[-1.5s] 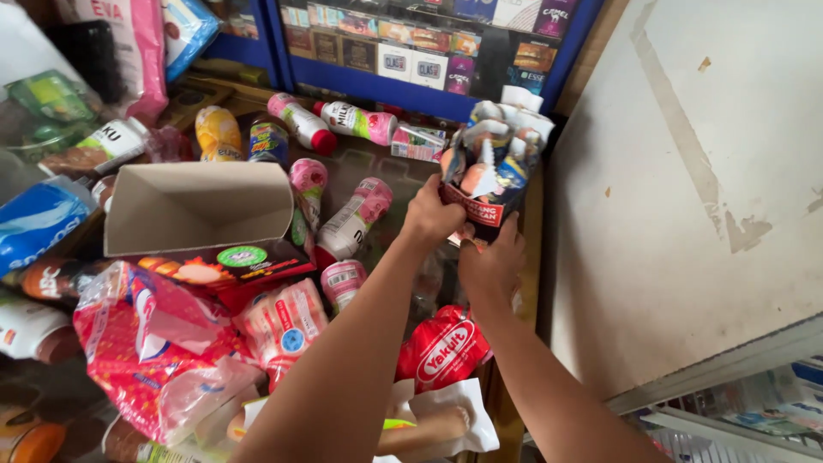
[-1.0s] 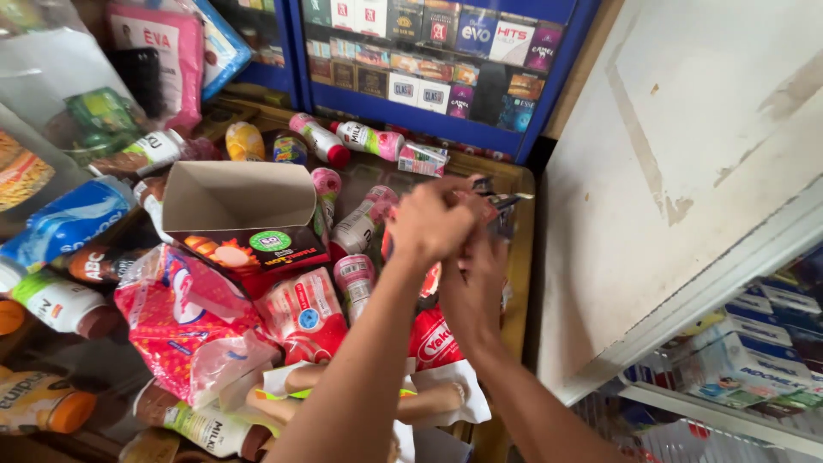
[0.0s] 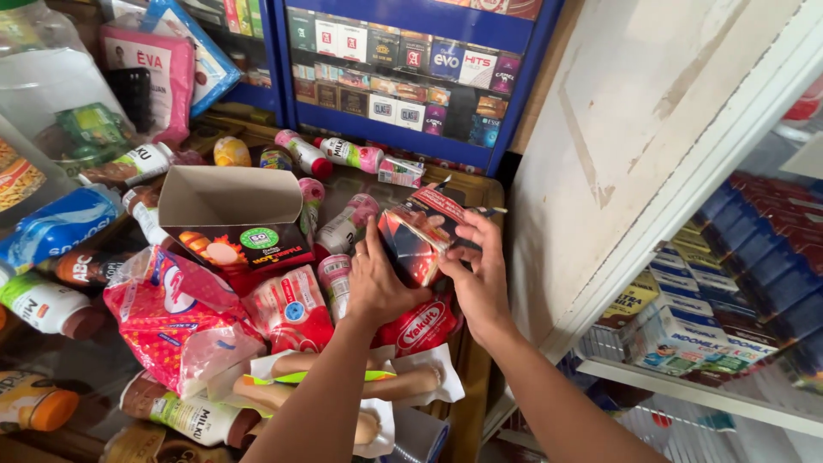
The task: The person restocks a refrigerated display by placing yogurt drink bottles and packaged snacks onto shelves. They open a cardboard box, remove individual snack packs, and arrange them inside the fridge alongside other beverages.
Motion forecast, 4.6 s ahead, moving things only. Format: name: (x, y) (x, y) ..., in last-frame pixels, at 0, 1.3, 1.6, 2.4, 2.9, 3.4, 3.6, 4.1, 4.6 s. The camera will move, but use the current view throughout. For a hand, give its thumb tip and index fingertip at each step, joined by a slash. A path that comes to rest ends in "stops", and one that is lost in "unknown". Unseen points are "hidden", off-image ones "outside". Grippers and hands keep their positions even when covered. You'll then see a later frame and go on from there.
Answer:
dark navy and red sausage carton: (419, 240) (382, 70) (388, 131) (337, 149) stops
open black cardboard carton with green logos: (235, 220) (235, 220) (235, 220) (235, 220) (228, 213) (228, 206) (244, 181) (358, 189) (381, 235)
first bunch of blue sausage packs: hidden hidden hidden hidden hidden (428, 213) (430, 214) (454, 227) (484, 154)
left hand: (428, 294)/(364, 216) (392, 111)/(303, 67) (400, 156)/(321, 147) (339, 174)/(299, 160) (262, 190)/(232, 259) (273, 207)/(241, 248) (279, 197)/(245, 221) (344, 204)/(303, 204) (366, 247)/(328, 239)
right hand: (440, 259)/(465, 214) (459, 237)/(476, 212) (454, 228)/(471, 199) (421, 242)/(438, 212) (392, 230)/(427, 201) (429, 253)/(448, 210) (428, 261)/(450, 205) (440, 246)/(482, 214) (435, 171)/(503, 137)

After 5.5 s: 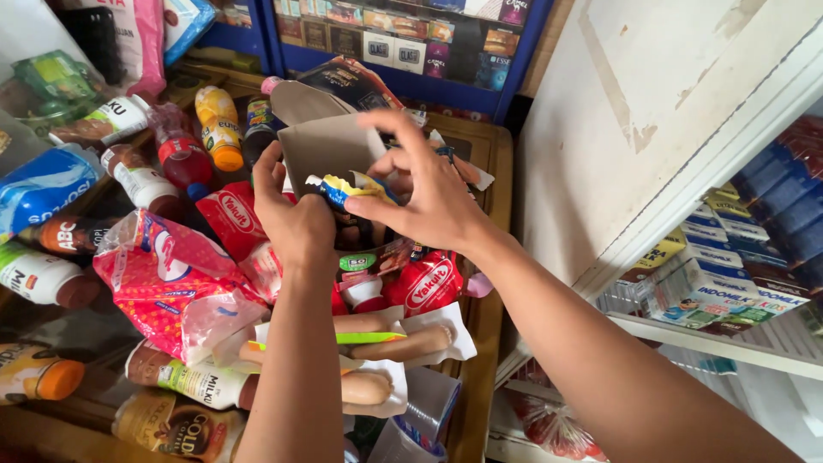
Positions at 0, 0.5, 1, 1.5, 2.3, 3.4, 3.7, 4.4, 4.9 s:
open black cardboard carton with green logos: (341, 193) (323, 161) (329, 145) (330, 142) (334, 142) (330, 148) (333, 147) (355, 156) (351, 163)
first bunch of blue sausage packs: (350, 199) (333, 161) (331, 142) (361, 155) (351, 168) (348, 163) (348, 168) hidden hidden
second bunch of blue sausage packs: hidden hidden hidden hidden (425, 156) (406, 135) (406, 140) (399, 153) (397, 155)
left hand: (317, 198)/(283, 144) (300, 171)/(297, 126) (332, 124)/(319, 89) (401, 145)/(373, 142) (386, 163)/(360, 157) (398, 166)/(348, 133) (409, 199)/(328, 107) (391, 167)/(385, 125) (402, 193)/(390, 134)
right hand: (351, 208)/(363, 128) (346, 165)/(342, 131) (352, 150)/(349, 130) (427, 135)/(412, 126) (422, 189)/(437, 165) (389, 136)/(411, 112) (394, 135)/(409, 129) (403, 146)/(408, 161) (429, 139)/(401, 159)

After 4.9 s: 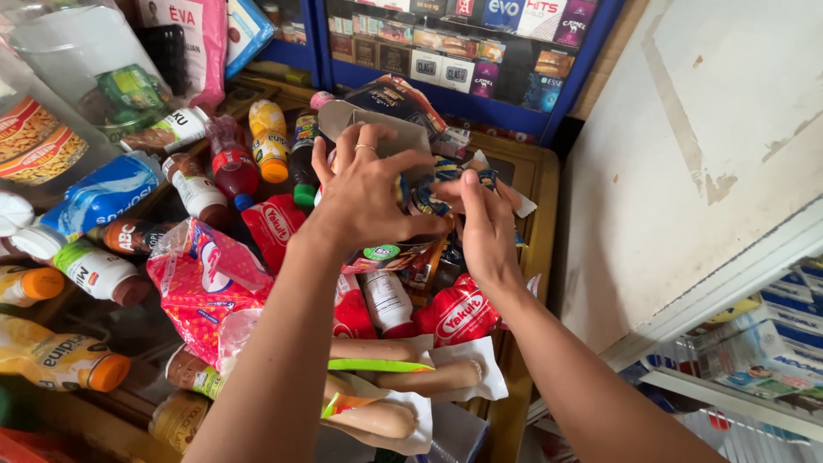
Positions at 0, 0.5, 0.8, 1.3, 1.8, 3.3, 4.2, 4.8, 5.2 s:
second bunch of blue sausage packs: (435, 190) (414, 193) (411, 192) (409, 197) (410, 197) hidden hidden hidden hidden
blue sausage pack: hidden hidden hidden (457, 177) (493, 106) (413, 186) (390, 196) stops
blue sausage pack: hidden hidden hidden hidden hidden hidden (445, 171) (508, 98) (435, 138)
left hand: (437, 230)/(429, 168) (434, 220)/(426, 183) (429, 219)/(425, 184) (429, 227)/(426, 189) (433, 229)/(429, 188) (426, 216)/(411, 162) (406, 209)/(392, 177) stops
right hand: (470, 176)/(439, 192) (467, 164)/(469, 153) (443, 193)/(447, 170) (473, 183)/(461, 176) (547, 67)/(552, 67) (468, 157)/(442, 166) (423, 215)/(426, 174) (542, 61)/(570, 35) (441, 102)/(450, 74)

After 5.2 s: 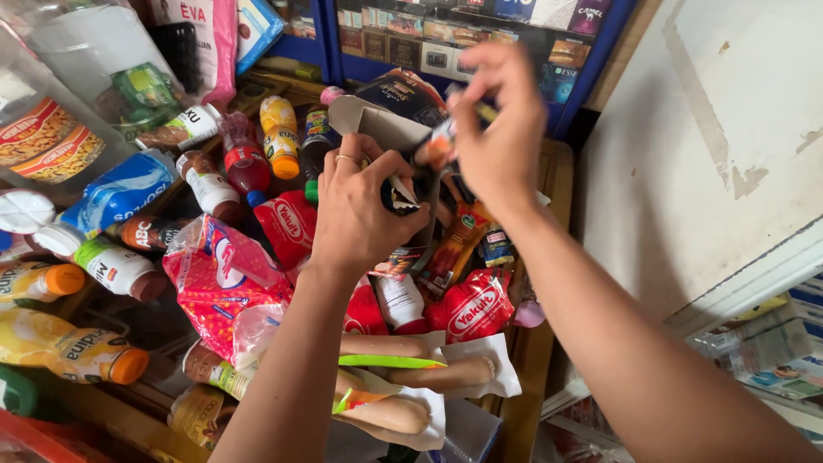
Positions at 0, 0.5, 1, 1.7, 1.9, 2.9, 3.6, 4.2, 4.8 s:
blue sausage pack: (450, 132) (431, 189) (424, 187) (425, 185) (425, 186) hidden hidden hidden hidden
blue sausage pack: hidden hidden (461, 166) (467, 164) (472, 166) (411, 150) (390, 148) (394, 150) hidden
dark blue sausage packs: hidden hidden hidden hidden hidden hidden (473, 167) (489, 171) (480, 86)
right hand: (456, 95)/(467, 66) (426, 140)/(418, 141) (462, 170)/(472, 151) (456, 186)/(480, 159) (497, 147)/(503, 117) (397, 133)/(420, 142) (473, 152)/(488, 139) (476, 181)/(525, 152) (469, 82)/(547, 39)

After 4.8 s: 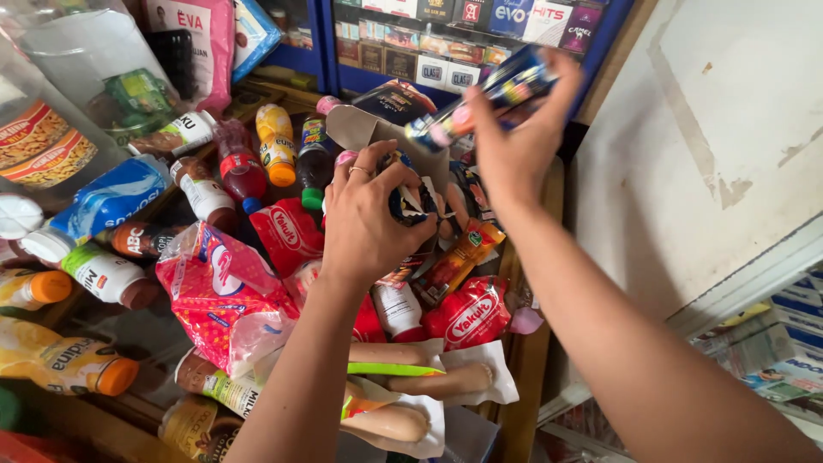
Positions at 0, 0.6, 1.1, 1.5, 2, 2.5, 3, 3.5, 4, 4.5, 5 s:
open black cardboard carton with green logos: (403, 206) (400, 209) (416, 222) (424, 235) (425, 228) (430, 237) (420, 237) (407, 251) (420, 258) (415, 266) (407, 262)
dark blue sausage packs: (484, 99) (442, 163) (433, 160) (443, 184) (472, 205) (455, 183) (456, 189) (425, 188) (458, 197) (442, 228) (421, 228)
left hand: (426, 221)/(413, 191) (427, 222)/(412, 191) (435, 217)/(425, 185) (455, 179)/(443, 150) (498, 128)/(491, 126) (448, 247)/(415, 164) (446, 249)/(410, 187) (419, 221)/(388, 233) (463, 236)/(460, 137) (479, 238)/(492, 156) (475, 226)/(460, 183)
right hand: (473, 95)/(548, 56) (428, 150)/(441, 136) (423, 144)/(439, 149) (455, 150)/(473, 183) (492, 186)/(487, 165) (440, 177)/(484, 144) (443, 183)/(467, 163) (414, 157)/(415, 151) (530, 121)/(470, 123) (538, 155)/(508, 165) (525, 163)/(528, 161)

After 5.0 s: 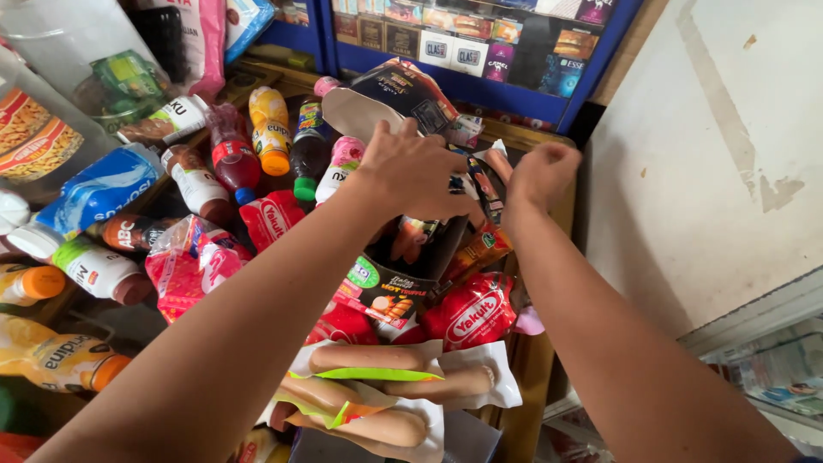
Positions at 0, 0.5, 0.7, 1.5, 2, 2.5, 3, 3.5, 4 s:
open black cardboard carton with green logos: (403, 261) (394, 262) (391, 261) (392, 260) (383, 261) stops
dark blue sausage packs: (418, 225) (408, 230) (399, 227) (397, 228) (391, 221) (390, 222) (388, 220) (387, 221) (383, 211)
pink sausage in white and blue wrapper: hidden (465, 197) (465, 197) (463, 210) (518, 213) (504, 180) (435, 242) (431, 253) (431, 253)
pink sausage in white and blue wrapper: hidden hidden hidden (491, 194) (498, 171) (566, 87) (443, 168) (468, 185) (417, 210)
left hand: (475, 224)/(460, 175) (451, 193)/(421, 161) (445, 184)/(402, 160) (440, 181)/(390, 155) (432, 180)/(382, 154) (431, 179)/(382, 157) (428, 183)/(382, 137) (413, 174)/(385, 139) (405, 172)/(384, 145)
right hand: (533, 151)/(536, 148) (456, 234)/(497, 206) (456, 234)/(507, 201) (473, 242)/(506, 213) (505, 208)/(539, 178) (613, 130)/(600, 137) (475, 181)/(492, 154) (516, 192)/(504, 170) (433, 195)/(437, 116)

